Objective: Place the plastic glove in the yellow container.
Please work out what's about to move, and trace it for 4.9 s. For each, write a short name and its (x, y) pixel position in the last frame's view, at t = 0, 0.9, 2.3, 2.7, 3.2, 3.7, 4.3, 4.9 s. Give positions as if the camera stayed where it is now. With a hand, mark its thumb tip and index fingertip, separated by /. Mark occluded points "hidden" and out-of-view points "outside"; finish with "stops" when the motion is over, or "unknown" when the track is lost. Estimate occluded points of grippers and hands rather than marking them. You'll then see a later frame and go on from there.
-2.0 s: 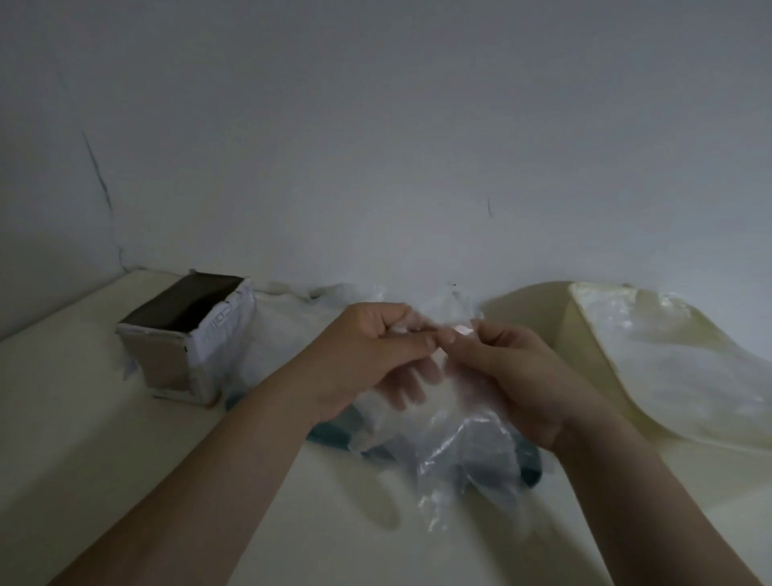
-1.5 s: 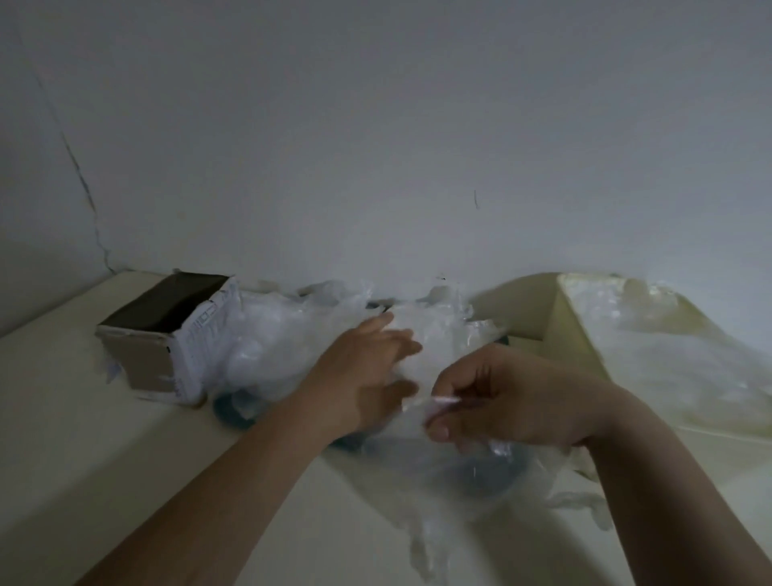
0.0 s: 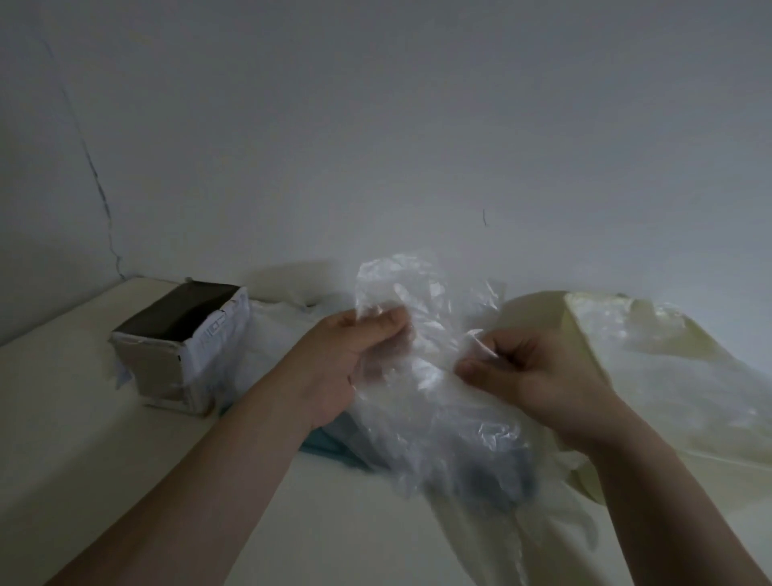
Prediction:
clear plastic glove: (437, 381) (387, 367) (678, 376) (655, 393) (637, 381) (680, 384) stops
clear plastic glove: hidden hidden hidden hidden hidden hidden (433, 368) (439, 394)
left hand: (407, 319)/(411, 321) (331, 263)/(338, 275) (645, 319)/(659, 312) (617, 295)/(618, 278) (529, 333)/(536, 323) (423, 411)/(417, 416) (421, 343)/(421, 347) (446, 355)/(413, 280)
right hand: (458, 366)/(481, 392) (463, 369)/(483, 394) (763, 296)/outside (636, 349)/(628, 312) (591, 398)/(581, 362) (495, 362)/(466, 335) (477, 302)/(462, 293) (453, 346)/(434, 349)

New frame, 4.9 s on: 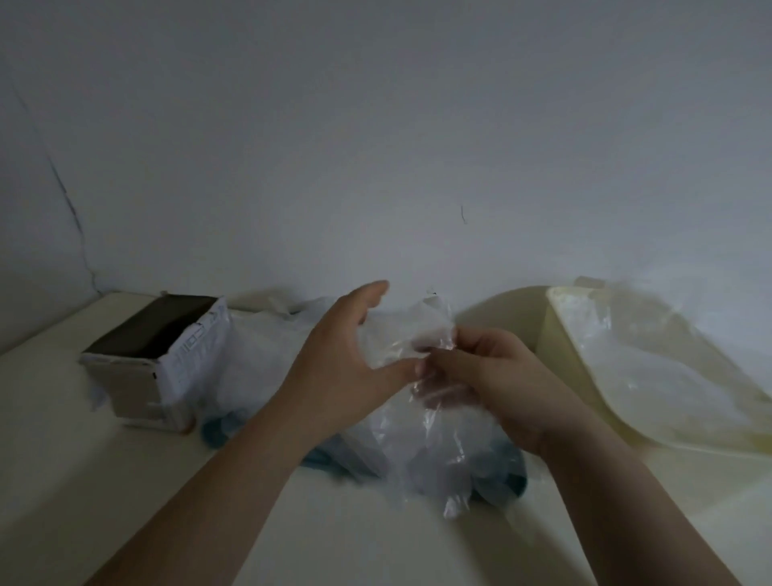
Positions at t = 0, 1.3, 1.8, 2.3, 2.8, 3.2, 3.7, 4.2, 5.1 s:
clear plastic glove: (422, 399) (449, 385) (488, 429) (429, 393) (411, 397) (427, 385) (381, 370) (573, 380) (739, 360)
left hand: (427, 359)/(391, 283) (384, 341)/(387, 348) (408, 409)/(406, 397) (385, 314)/(390, 336) (409, 291)/(415, 329) (403, 339)/(408, 328) (333, 267)/(342, 276) (434, 282)/(450, 278) (643, 288)/(656, 281)
right hand: (434, 349)/(415, 353) (486, 305)/(475, 327) (481, 360)/(484, 381) (463, 397)/(446, 389) (434, 368)/(447, 383) (469, 337)/(472, 358) (472, 354)/(463, 365) (623, 269)/(610, 292) outside

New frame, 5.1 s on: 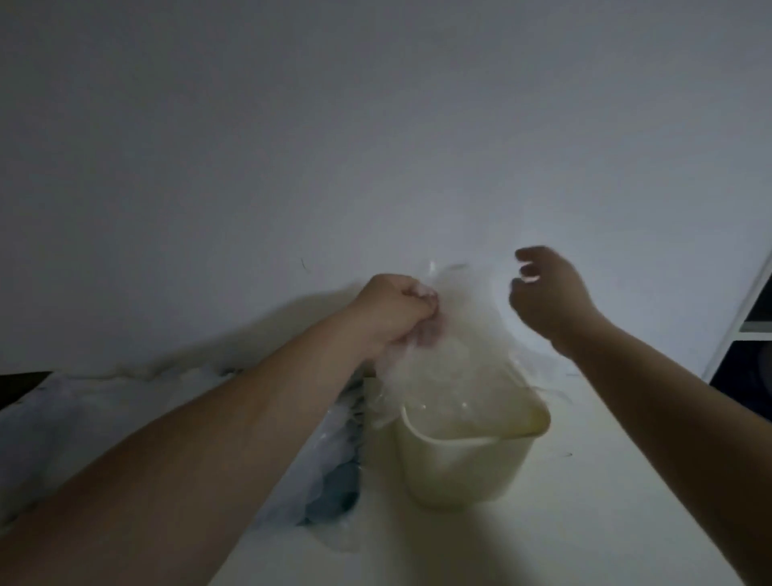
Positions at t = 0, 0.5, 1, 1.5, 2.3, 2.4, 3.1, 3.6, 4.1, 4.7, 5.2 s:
clear plastic glove: (452, 362) (441, 375) (428, 384) stops
clear plastic glove: hidden hidden hidden (220, 462) (218, 374) (221, 401) (170, 423) (233, 410) (255, 457) (171, 435) (178, 430)
left hand: (430, 311)/(433, 305) (376, 308)/(381, 288) (291, 417)/(295, 397) (236, 395)/(245, 398) (175, 368)/(170, 344) (170, 354)/(155, 327) (185, 371)/(206, 368) (192, 390)/(201, 385) (252, 452)/(269, 440) (203, 374)/(217, 374) (141, 329)/(219, 359)
right hand: (515, 287)/(518, 259) (407, 366)/(412, 341) (397, 373)/(410, 351) (291, 348)/(301, 346) (299, 357)/(292, 365) (285, 358)/(284, 372) (287, 323)/(262, 354) (289, 343)/(286, 370) (303, 443)/(265, 456) (227, 414)/(213, 423) (248, 385)/(243, 396)

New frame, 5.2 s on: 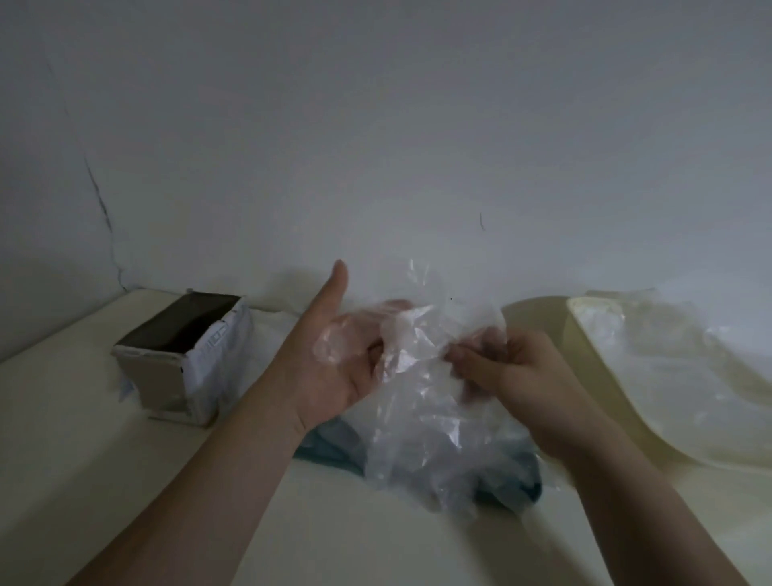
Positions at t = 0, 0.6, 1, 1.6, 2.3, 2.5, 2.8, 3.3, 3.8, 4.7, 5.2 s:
clear plastic glove: (422, 387) (442, 415) (535, 380) outside (684, 369) (640, 375) (678, 387) stops
clear plastic glove: hidden hidden hidden hidden hidden hidden hidden hidden (443, 386) (390, 392) (445, 401)
left hand: (355, 271)/(408, 314) (390, 336)/(413, 339) (419, 323)/(429, 322) (687, 242)/(738, 241) (579, 304)/(589, 277) (602, 336)/(597, 316) (628, 364)/(607, 333) (415, 416)/(405, 407) (433, 358)/(443, 367) (368, 315)/(360, 322) (408, 341)/(405, 352)
right hand: (454, 348)/(449, 359) (465, 345)/(459, 374) (629, 268)/(607, 294) (678, 328)/(674, 283) (608, 370)/(601, 320) (584, 399)/(575, 376) (598, 373)/(596, 364) (476, 369)/(450, 338) (440, 375)/(446, 314) (489, 308)/(478, 314) (479, 329)/(468, 353)

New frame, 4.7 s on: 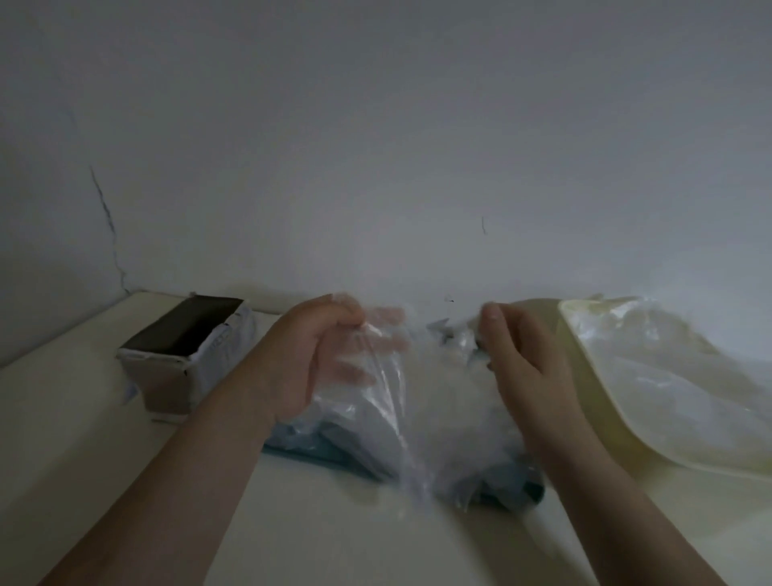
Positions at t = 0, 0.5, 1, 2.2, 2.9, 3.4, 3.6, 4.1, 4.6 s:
clear plastic glove: (392, 393) (447, 401) (461, 474) (423, 438) (432, 411) (414, 397) (400, 378) (522, 334) (654, 367)
left hand: (370, 317)/(362, 324) (410, 342)/(407, 353) (416, 391)/(423, 374) (397, 363)/(415, 382) (399, 326)/(386, 340) (338, 287)/(349, 294) (311, 254)/(327, 259) (501, 236)/(501, 235) (690, 268)/(690, 270)
right hand: (491, 310)/(479, 315) (480, 330)/(470, 354) (455, 410)/(452, 425) (424, 393)/(416, 401) (453, 362)/(475, 385) (486, 371)/(504, 397) (483, 349)/(506, 383) (566, 277)/(558, 307) (723, 284)/(717, 313)

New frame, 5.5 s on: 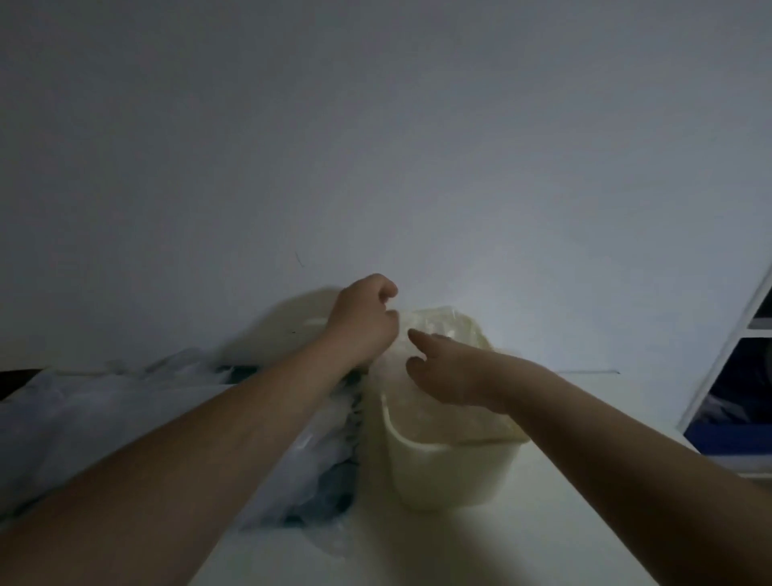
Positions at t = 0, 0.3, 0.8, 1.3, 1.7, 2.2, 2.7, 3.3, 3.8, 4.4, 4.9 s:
clear plastic glove: (440, 375) (427, 375) (463, 376) stops
clear plastic glove: hidden hidden hidden (218, 415) (223, 408) (254, 392) (159, 492) (241, 466) (278, 512) (218, 446) (198, 440)
left hand: (394, 314)/(395, 293) (354, 338)/(359, 328) (268, 433)/(254, 389) (185, 379)/(184, 393) (200, 398)/(217, 418) (208, 400)/(223, 411) (157, 436)/(188, 434) (172, 405)/(171, 403) (236, 441)/(269, 423) (199, 378)/(198, 373) (180, 374)/(201, 361)
right hand: (406, 355)/(406, 324) (392, 415)/(404, 397) (323, 350)/(311, 344) (270, 362)/(258, 345) (216, 386)/(215, 390) (293, 363)/(287, 367) (182, 403)/(212, 341) (251, 395)/(238, 402) (251, 478)/(252, 487) (208, 425)/(205, 435) (212, 406)/(207, 410)

